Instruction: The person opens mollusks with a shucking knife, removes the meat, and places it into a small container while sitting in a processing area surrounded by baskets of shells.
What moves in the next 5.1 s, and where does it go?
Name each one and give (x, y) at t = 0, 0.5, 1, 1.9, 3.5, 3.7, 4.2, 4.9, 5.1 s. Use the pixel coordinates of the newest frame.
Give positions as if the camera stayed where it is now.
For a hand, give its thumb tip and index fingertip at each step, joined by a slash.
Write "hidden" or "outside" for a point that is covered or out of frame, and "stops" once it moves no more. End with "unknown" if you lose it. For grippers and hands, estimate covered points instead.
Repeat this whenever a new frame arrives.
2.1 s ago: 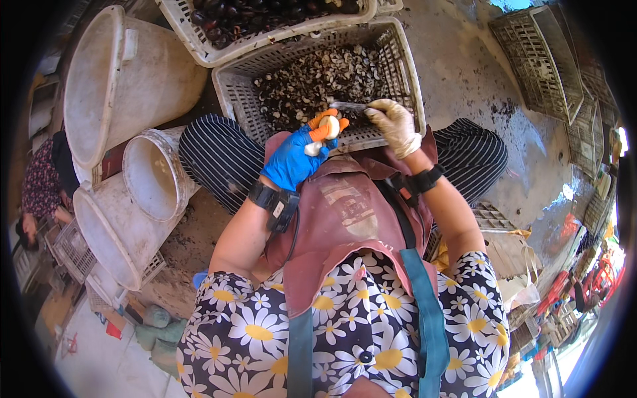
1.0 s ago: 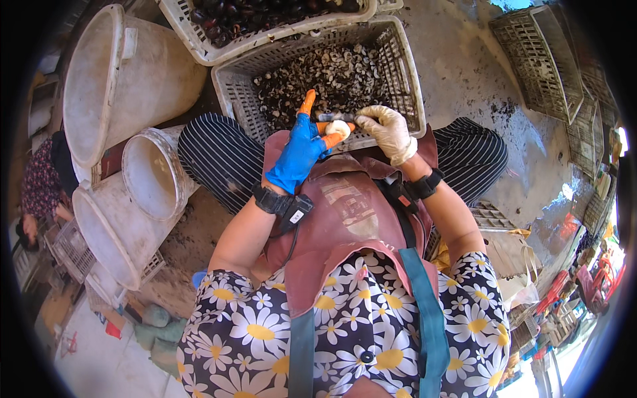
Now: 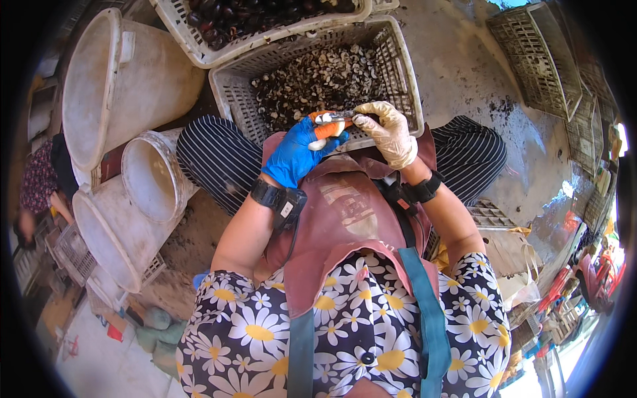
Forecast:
small metal peeling knife: (339, 115) (345, 113) (355, 109) (348, 114) (346, 73) (329, 109) (336, 112) (359, 101) (355, 111)
peeled white water chestnut: (317, 144) (314, 146) (314, 150) hidden (309, 83) (310, 96) (313, 124) (316, 129) (308, 121)
round water chestnut: hidden hidden hidden hidden (329, 78) (329, 105) (331, 119) (335, 120) (327, 112)
left hand: (330, 125)/(337, 113) (331, 127)/(338, 117) (328, 128)/(335, 114) (339, 134)/(324, 100) (341, 91)/(334, 62) (343, 119)/(340, 95) (343, 133)/(338, 114) (350, 135)/(342, 112) (344, 126)/(332, 100)
right hand: (361, 117)/(362, 110) (361, 118)/(363, 110) (365, 115)/(365, 110) (365, 120)/(364, 113) (365, 82)/(361, 79) (349, 111)/(349, 105) (354, 117)/(355, 111) (374, 109)/(374, 106) (372, 117)/(373, 110)

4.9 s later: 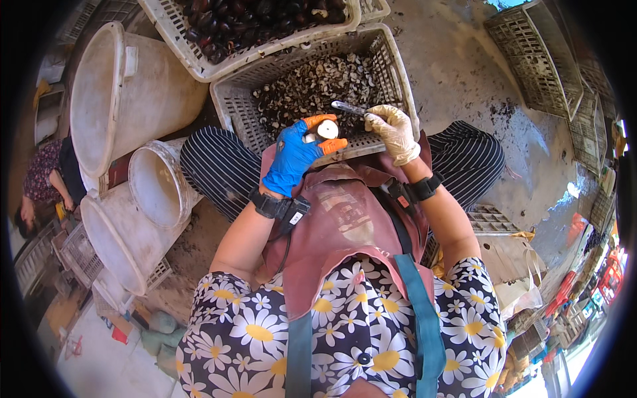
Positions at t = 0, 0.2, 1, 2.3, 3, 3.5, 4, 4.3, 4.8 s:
small metal peeling knife: (352, 109) (348, 120) (329, 113) (340, 128) (342, 139) (322, 94) (343, 108) (339, 112) (324, 120)
round water chestnut: (327, 129) (319, 122) (331, 129) (316, 125) (318, 138) (319, 116) (316, 126) stops
left hand: (341, 143)/(335, 121) (335, 135)/(324, 110) (341, 144)/(334, 121) (326, 135)/(323, 113) (324, 152)/(324, 129) (331, 125)/(323, 104) (325, 138)/(324, 120) (327, 142)/(321, 124) (329, 145)/(325, 125)
right hand: (367, 117)/(367, 114) (365, 124)/(366, 117) (345, 121)/(343, 120) (356, 132)/(358, 129) (358, 136)/(360, 133) (337, 101)/(337, 99) (355, 114)/(357, 110) (354, 117)/(357, 113) (342, 125)/(343, 120)

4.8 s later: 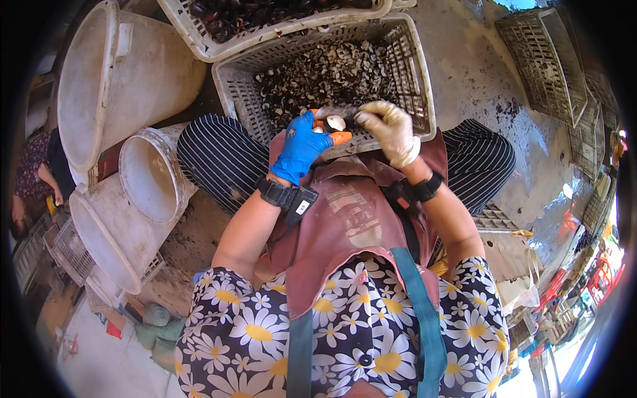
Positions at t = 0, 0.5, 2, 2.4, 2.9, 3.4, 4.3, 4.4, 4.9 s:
small metal peeling knife: (340, 111) (362, 96) (361, 108) (335, 123) (353, 115) (360, 112) (358, 108) (361, 104) (348, 110)
peeled white water chestnut: (317, 129) (320, 141) (318, 151) (320, 150) (320, 151) (324, 153) (325, 149) stops
left hand: (348, 139)/(342, 118) (337, 126)/(338, 100) (327, 129)/(339, 115) (325, 131)/(334, 119) (329, 132)/(339, 119) (333, 133)/(338, 123) (336, 129)/(347, 117) (332, 123)/(345, 114) (326, 127)/(336, 114)
right hand: (360, 118)/(361, 112) (375, 107)/(377, 101) (376, 114)/(376, 108) (358, 126)/(358, 119) (372, 120)/(370, 112) (374, 118)/(375, 114) (373, 116)/(373, 112) (376, 113)/(375, 109) (370, 119)/(373, 109)

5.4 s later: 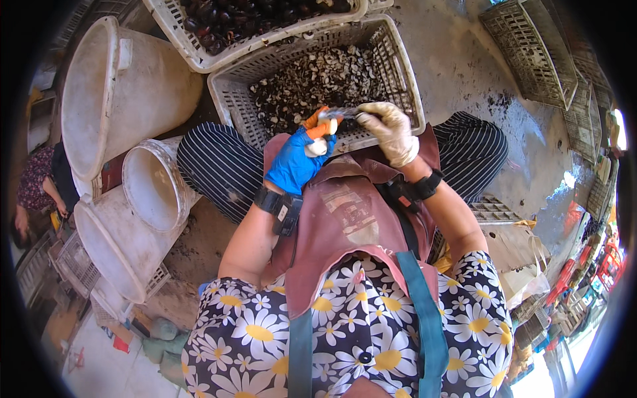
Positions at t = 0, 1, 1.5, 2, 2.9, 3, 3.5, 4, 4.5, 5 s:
small metal peeling knife: (341, 113) (337, 116) (330, 125) (333, 120) (349, 106) (349, 103) (351, 98) (329, 77) (325, 85) (318, 106)
peeled white water chestnut: (317, 148) (314, 153) (313, 154) (310, 150) (219, 118) (171, 108) hidden hidden hidden hidden
round water chestnut: (328, 125) (325, 132) (323, 132) (322, 129) (218, 97) (166, 88) hidden hidden hidden hidden
round water chestnut: hidden hidden hidden hidden hidden hidden hidden (229, 35) (290, 85) (300, 111)
left hand: (318, 128)/(328, 116) (320, 133)/(324, 120) (317, 132)/(322, 117) (320, 132)/(322, 117) (206, 104)/(213, 97) (149, 101)/(162, 81) (198, 29)/(186, 10) (241, 42)/(232, 24) (310, 97)/(297, 70) (320, 125)/(315, 107)
right hand: (361, 118)/(361, 111) (354, 120)/(355, 113) (350, 125)/(351, 118) (351, 121)/(351, 114) (361, 111)/(361, 108) (363, 109)/(362, 106) (363, 105)/(363, 102) (347, 85)/(343, 83) (350, 90)/(353, 82) (341, 106)/(342, 102)

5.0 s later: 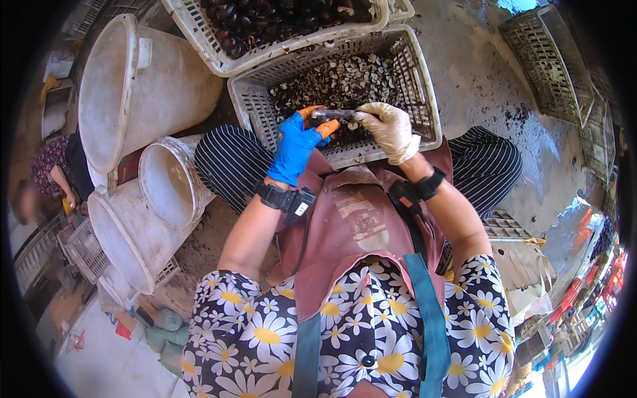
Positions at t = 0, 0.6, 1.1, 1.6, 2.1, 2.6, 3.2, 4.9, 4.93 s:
small metal peeling knife: (336, 114) (347, 118) (332, 110) (334, 117) (359, 109) (353, 119) (366, 113) (323, 118) (322, 119)
round water chestnut: (318, 119) (319, 118) (308, 113) (325, 114) (334, 126) (337, 125) (342, 135) (335, 131) (334, 131)
left hand: (337, 134)/(333, 116) (333, 128)/(324, 104) (328, 117)/(313, 105) (343, 127)/(333, 99) (341, 137)/(339, 119) (345, 140)/(341, 119) (353, 148)/(348, 129) (346, 144)/(346, 133) (347, 143)/(346, 129)
right hand: (359, 116)/(359, 112) (368, 122)/(369, 117) (350, 116)/(350, 115) (354, 121)/(354, 112) (373, 113)/(374, 108) (369, 125)/(369, 119) (379, 119)/(380, 115) (341, 121)/(342, 117) (344, 121)/(344, 116)

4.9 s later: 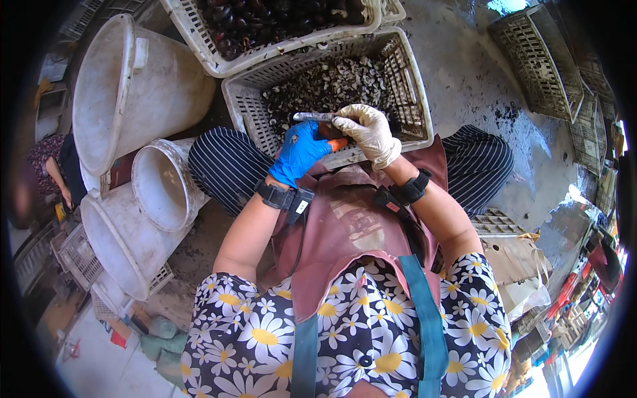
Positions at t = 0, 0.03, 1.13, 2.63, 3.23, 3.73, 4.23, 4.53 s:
small metal peeling knife: (317, 117) (316, 118) (351, 115) (369, 110) (354, 126) (332, 140) (345, 124) (334, 123)
round water chestnut: (329, 130) (329, 130) (330, 127) (330, 129) (329, 136) (333, 151) (321, 129) (334, 141)
left hand: (341, 144)/(340, 133) (342, 142)/(340, 129) (341, 142)/(333, 119) (343, 142)/(334, 121) (336, 150)/(332, 127) (337, 167)/(341, 144) (331, 141)/(321, 116) (341, 154)/(338, 129)
right hand: (336, 121)/(336, 117) (339, 121)/(339, 116) (368, 122)/(369, 117) (380, 114)/(382, 111) (374, 122)/(373, 112) (353, 136)/(350, 129) (362, 127)/(364, 119) (354, 123)/(354, 119)

